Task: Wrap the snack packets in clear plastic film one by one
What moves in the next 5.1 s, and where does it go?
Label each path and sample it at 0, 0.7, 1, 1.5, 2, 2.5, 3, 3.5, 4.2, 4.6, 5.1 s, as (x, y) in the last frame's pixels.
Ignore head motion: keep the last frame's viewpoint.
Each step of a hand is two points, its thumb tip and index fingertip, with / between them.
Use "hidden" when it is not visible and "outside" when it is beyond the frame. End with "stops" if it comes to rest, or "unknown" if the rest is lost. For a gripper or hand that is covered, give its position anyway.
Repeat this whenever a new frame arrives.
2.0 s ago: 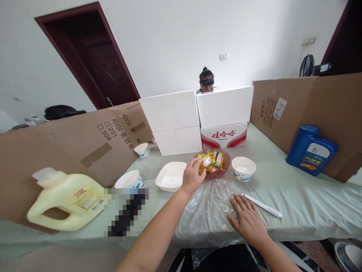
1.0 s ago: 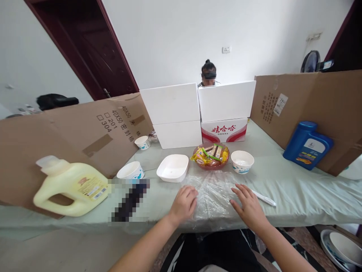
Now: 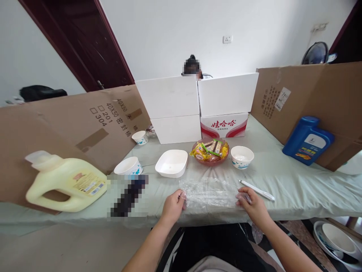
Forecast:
clear plastic film sheet: (210, 194) (209, 196) (211, 192) (212, 198) (206, 198) (212, 199) (205, 198) (208, 195) (210, 192) (209, 192) (226, 210)
left hand: (185, 192)/(186, 201) (192, 196)/(188, 193) (192, 197)/(187, 192) (186, 193)/(186, 196) (177, 191)/(177, 191) (200, 201)/(199, 183) (186, 205)/(184, 186) (178, 205)/(181, 205) (189, 184)/(190, 180) (201, 200)/(195, 185) (220, 216)/(218, 198)
right hand: (239, 196)/(238, 193) (223, 193)/(224, 189) (228, 179)/(229, 176) (236, 207)/(232, 196) (238, 215)/(231, 211) (235, 210)/(234, 209) (225, 216)/(223, 188) (239, 209)/(236, 209) (230, 188)/(231, 183) (228, 208)/(222, 190) (253, 234)/(243, 233)

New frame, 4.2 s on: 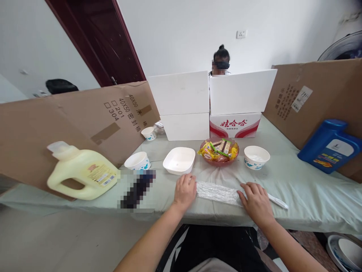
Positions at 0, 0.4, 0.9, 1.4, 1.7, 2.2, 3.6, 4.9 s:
clear plastic film sheet: (218, 193) (216, 194) (235, 214) (219, 190) (215, 186) (215, 189) (217, 200) (214, 189)
left hand: (196, 183)/(197, 179) (207, 201)/(202, 184) (227, 219)/(226, 200) (225, 228)/(222, 193) (222, 218)/(219, 191) (210, 188)/(212, 187) (217, 195)/(219, 185) (210, 192)/(214, 191)
right hand: (239, 191)/(240, 185) (236, 212)/(229, 192) (263, 243)/(252, 240) (222, 179)/(219, 177) (217, 180)/(217, 177) (219, 179)/(218, 174) (226, 211)/(219, 212) (218, 192)/(214, 193)

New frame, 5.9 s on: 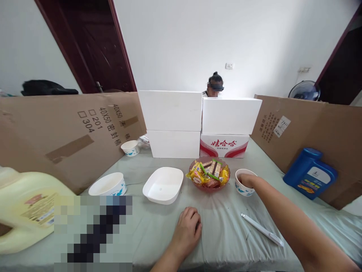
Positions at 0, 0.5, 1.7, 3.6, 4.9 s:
red bowl of yellow snacks: (209, 174) (209, 174) (236, 193) (263, 157) (260, 157)
yellow snack packets: (214, 169) (214, 169) (242, 187) (262, 150) hidden
white paper bowl with blue print: (245, 183) (248, 182) (255, 140) stops
right hand: (237, 185)/(239, 183) (244, 188)/(243, 186) (259, 212)/(253, 211) (252, 169)/(256, 160) (195, 195)/(193, 186)

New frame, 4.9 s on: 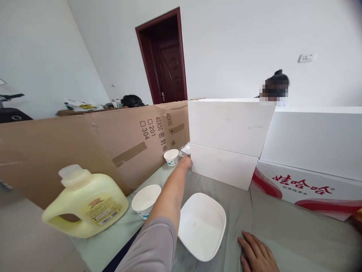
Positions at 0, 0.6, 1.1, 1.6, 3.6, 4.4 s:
small paper bowl with blue print: (171, 157) (162, 167) (153, 175) stops
white square dish: (202, 225) (202, 225) (204, 237) (248, 228) (265, 260) (265, 260)
clear plastic bowl: hidden hidden (190, 189) (203, 205) (206, 202) (212, 215)
white snack packets: hidden hidden (189, 185) (201, 203) (210, 196) (217, 217)
clear plastic film sheet: hidden hidden (189, 185) (201, 203) (210, 196) (217, 217)
bundle of dark red snack packets: hidden hidden (182, 187) (192, 201) (198, 208) (196, 227)
right hand: (241, 257)/(238, 238) (243, 255)/(239, 238) outside/(217, 248) (273, 261)/(268, 234) (244, 249)/(240, 240) (212, 220)/(212, 219)

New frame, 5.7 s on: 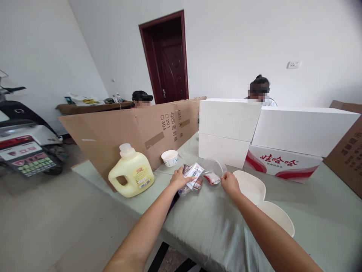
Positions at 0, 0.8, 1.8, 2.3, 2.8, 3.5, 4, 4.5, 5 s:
white paper bowl with blue print: (277, 219) (277, 219) (277, 219) (303, 223) (322, 211) stops
clear plastic bowl: (214, 172) (218, 168) (215, 170) (217, 164) (170, 156) (169, 169) stops
white snack packets: (194, 174) (186, 174) (188, 174) (188, 174) (188, 174) (192, 175) (236, 213) (240, 232) (247, 235)
clear plastic film sheet: (194, 174) (186, 174) (188, 174) (188, 174) (188, 174) (192, 175) (234, 206) (238, 229) (247, 239)
bundle of dark red snack packets: (189, 186) (187, 182) (185, 179) stops
left hand: (195, 178)/(184, 167) (204, 170)/(204, 172) (203, 175)/(206, 171) (215, 167)/(218, 168) (170, 166)/(172, 164) (191, 179)/(186, 172) (243, 230)/(250, 228) (234, 221)/(227, 188) (243, 233)/(249, 235)
right hand: (222, 177)/(223, 179) (229, 172)/(228, 173) (226, 201)/(227, 197) (303, 243)/(284, 224) (275, 213)/(269, 203) (290, 253)/(287, 243) outside/(311, 270) outside/(320, 271) outside/(264, 262)

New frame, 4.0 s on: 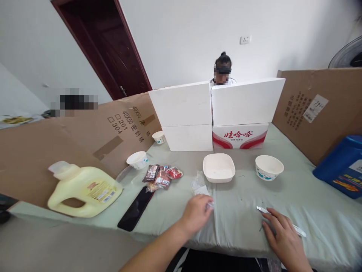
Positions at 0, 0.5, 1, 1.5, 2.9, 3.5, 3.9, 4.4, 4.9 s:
white snack packets: (203, 193) (211, 207) (212, 208) (210, 208) (225, 211) (216, 196) (204, 175) (216, 167) (215, 168)
clear plastic film sheet: (201, 188) (210, 206) (214, 212) (210, 209) (219, 221) (215, 221) (216, 207) (211, 210) (230, 227)
white utility knife: (281, 221) (266, 216) hidden hidden (274, 209) stops
left hand: (208, 206)/(213, 203) (204, 200)/(195, 174) (208, 209)/(214, 208) (215, 218)/(208, 202) (214, 228)/(219, 232) (215, 203)/(217, 195) (205, 173)/(202, 171) (212, 165)/(212, 161) (226, 246)/(230, 217)
right hand: (264, 223)/(262, 215) (268, 220)/(267, 213) (236, 229)/(226, 225) (223, 215)/(216, 211) (242, 227)/(242, 233) (247, 221)/(243, 220) (247, 222)/(243, 221) (247, 222)/(243, 220) (252, 211)/(249, 207)

